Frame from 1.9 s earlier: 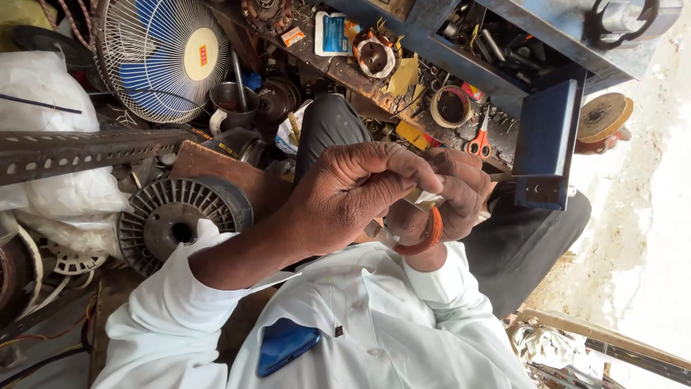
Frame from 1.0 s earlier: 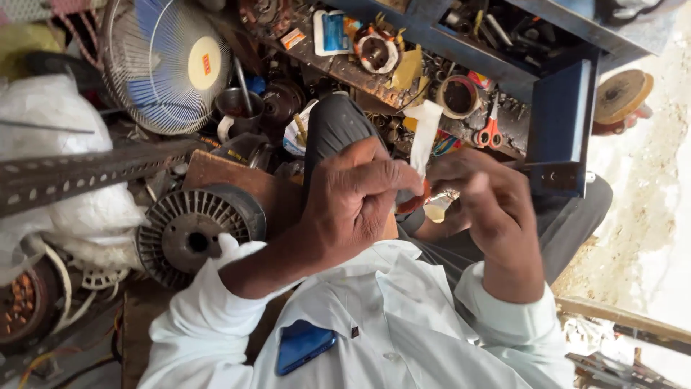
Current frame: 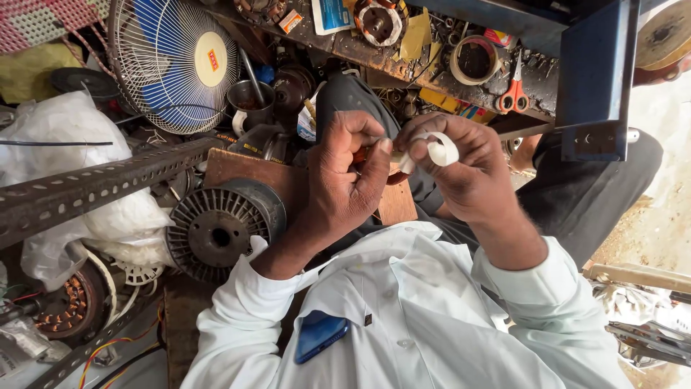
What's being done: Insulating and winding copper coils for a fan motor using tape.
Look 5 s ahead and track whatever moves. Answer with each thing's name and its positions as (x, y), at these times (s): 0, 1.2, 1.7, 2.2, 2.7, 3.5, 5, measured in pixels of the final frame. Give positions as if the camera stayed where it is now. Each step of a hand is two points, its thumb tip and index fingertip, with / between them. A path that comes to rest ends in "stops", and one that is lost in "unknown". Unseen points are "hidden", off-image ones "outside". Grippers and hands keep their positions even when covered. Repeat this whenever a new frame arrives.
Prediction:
copper wire coil: (383, 162) (378, 158) (380, 161) (401, 163) (396, 153) (399, 159) (403, 163)
white tape strip: (436, 149) (411, 140) (401, 177) (415, 166) (404, 157) (404, 173) (408, 168)
left hand: (388, 142)/(379, 131) (390, 147)/(376, 133) (394, 152)/(382, 143) (405, 147)/(398, 140) (397, 139)/(388, 127) (405, 147)/(398, 139) (403, 145)/(399, 142)
right hand: (415, 158)/(412, 150) (398, 173)/(421, 154) (407, 167)/(389, 153) (416, 180)/(414, 135) (408, 174)/(412, 159) (415, 171)/(393, 166) (401, 193)/(398, 165)

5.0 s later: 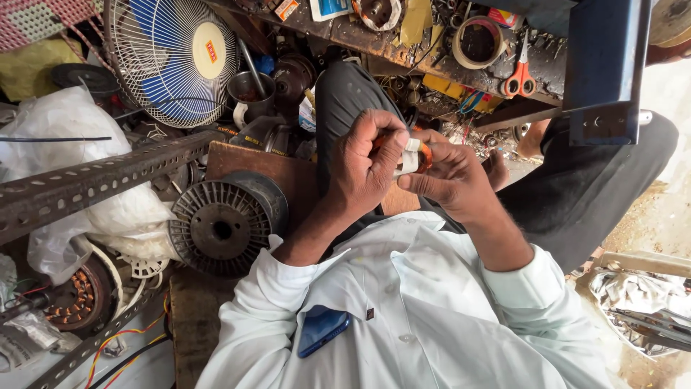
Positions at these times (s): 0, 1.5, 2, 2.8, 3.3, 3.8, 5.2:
copper wire coil: (404, 153) (399, 136) (403, 139) (413, 129) (408, 132) (408, 129) (401, 134)
white tape strip: (408, 158) (403, 145) (405, 146) (412, 137) (406, 139) (412, 138) (398, 141)
left hand: (402, 134)/(399, 132) (398, 123)/(394, 123) (398, 121)/(393, 123) (398, 110)/(398, 112) (398, 114)/(396, 115) (403, 114)/(399, 112) (395, 121)/(388, 124)
right hand: (402, 184)/(398, 155) (396, 167)/(402, 148) (400, 163)/(407, 162) (410, 172)/(428, 147) (401, 164)/(416, 140) (409, 162)/(420, 145) (408, 133)/(411, 133)

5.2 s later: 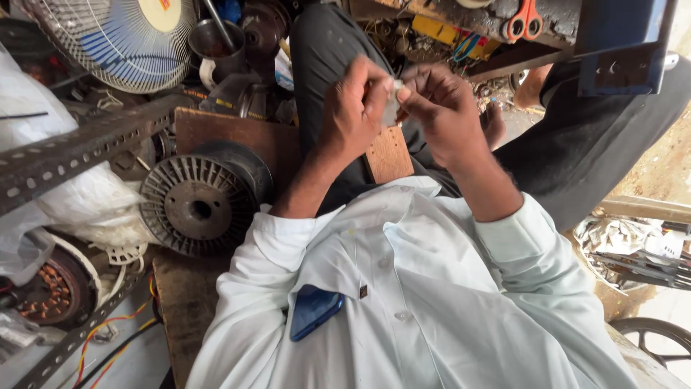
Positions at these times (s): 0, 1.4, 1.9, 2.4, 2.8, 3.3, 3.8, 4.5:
copper wire coil: (395, 95) (394, 91) (395, 85) (407, 103) (406, 106) (456, 141) (459, 124) (434, 112)
white tape strip: (392, 104) (393, 97) (398, 104) (407, 122) (410, 140) (444, 181) (443, 158) (443, 139)
left hand: (388, 80)/(380, 83) (386, 76)/(379, 81) (392, 70)/(383, 71) (406, 86)/(395, 83) (424, 108)/(419, 73) (400, 158)/(425, 145) (418, 168)/(433, 145) (444, 148)/(438, 140)
right hand: (403, 93)/(406, 94) (404, 88)/(404, 89) (401, 129)/(404, 129) (428, 92)/(411, 82) (427, 127)/(425, 110) (471, 162)/(489, 142) (484, 137)/(492, 116) (452, 137)/(452, 120)

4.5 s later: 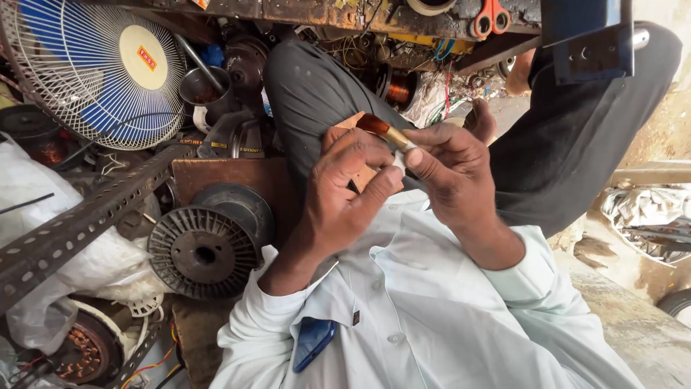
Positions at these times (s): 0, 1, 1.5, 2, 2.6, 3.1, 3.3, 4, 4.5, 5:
copper wire coil: (387, 136) (382, 132) (404, 140) (402, 141) (384, 143) (362, 125) (328, 117) (295, 154) (304, 156) (312, 162)
white tape strip: (401, 161) (396, 147) (402, 156) (401, 155) (380, 161) (371, 146) (338, 137) (301, 175) (311, 180) (323, 184)
orange-handled scissors: (490, 13) (490, 13) (490, 13) (490, 13) (490, 13) (490, 13) (490, 13) (486, 14) (482, 48) (413, 123)
left hand: (399, 173)/(391, 166) (362, 156)/(362, 139) (390, 155)/(396, 139) (385, 161)/(395, 144) (375, 162)/(376, 148) (365, 155)/(361, 143) (327, 146)/(334, 134) (263, 176)/(288, 167) (271, 183)/(291, 155) (290, 186)/(311, 180)
right hand: (412, 155)/(411, 137) (406, 150)/(404, 132) (426, 155)/(421, 147) (413, 158)/(408, 160) (390, 168)/(385, 164) (404, 159)/(405, 135) (428, 115)/(433, 97) (479, 17)/(483, 9) (492, 68)/(484, 49) (380, 222)/(365, 210)

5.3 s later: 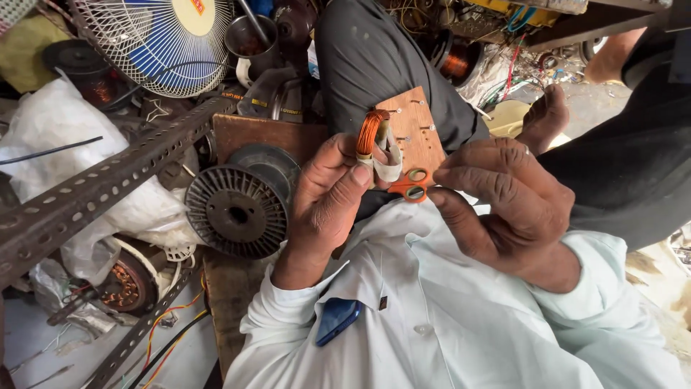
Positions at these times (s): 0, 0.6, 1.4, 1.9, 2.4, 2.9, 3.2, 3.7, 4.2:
copper wire coil: (375, 138) (378, 145) (388, 153) (403, 160) (392, 151) (391, 155) (394, 161) (386, 155) (408, 172)
white tape strip: (388, 166) (396, 168) (407, 152) (418, 166) (408, 167) (408, 160) (411, 165) (405, 164) (391, 145)
left hand: (361, 171)/(377, 157) (382, 177)/(380, 167) (409, 187)/(405, 174) (413, 193)/(410, 181) (401, 183)/(406, 171) (409, 183)/(407, 170) (410, 184)/(408, 174) (402, 184)/(404, 177) (410, 200)/(406, 188)
right hand: (431, 185)/(442, 173) (428, 176)/(441, 163) (417, 164)/(429, 157) (427, 178)/(431, 173) (442, 177)/(448, 166) (422, 175)/(431, 166) (419, 172)/(428, 165) (450, 163)/(460, 161) (431, 171)/(423, 167)

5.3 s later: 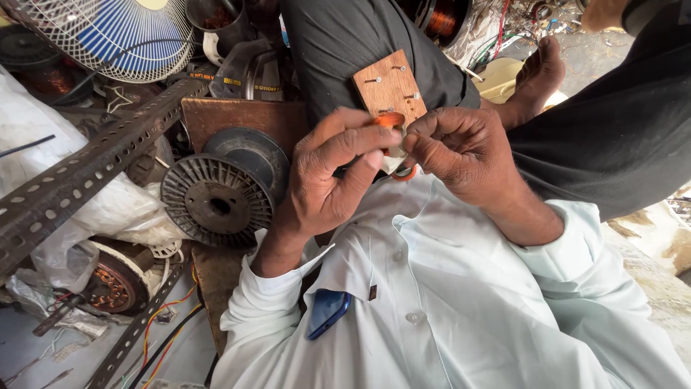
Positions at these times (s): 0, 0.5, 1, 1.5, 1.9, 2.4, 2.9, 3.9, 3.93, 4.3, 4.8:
copper wire coil: (389, 130) (393, 129) (397, 132) (396, 147) (394, 146) (401, 180) (405, 206) (410, 221) (410, 221) (408, 221) (433, 186)
white tape strip: (393, 160) (405, 119) (396, 130) (396, 161) (396, 159) (400, 189) (407, 210) (409, 227) (410, 227) (404, 231) (378, 188)
left hand: (377, 153)/(389, 135) (398, 154)/(399, 140) (392, 153)/(389, 146) (379, 165)/(374, 161) (379, 171)/(376, 161) (391, 183)/(392, 172) (390, 200)/(386, 191) (399, 232)/(395, 216) (399, 232)/(395, 216) (390, 242)/(382, 235) (374, 266)/(352, 188)
right hand: (413, 147)/(405, 147) (414, 140)/(410, 140) (411, 137)/(410, 145) (404, 138)/(405, 148) (416, 139)/(412, 146) (409, 187)/(409, 172) (413, 193)/(416, 189) (411, 213)/(415, 204) (411, 214)/(416, 205) (409, 217)/(418, 206) (458, 174)/(459, 171)

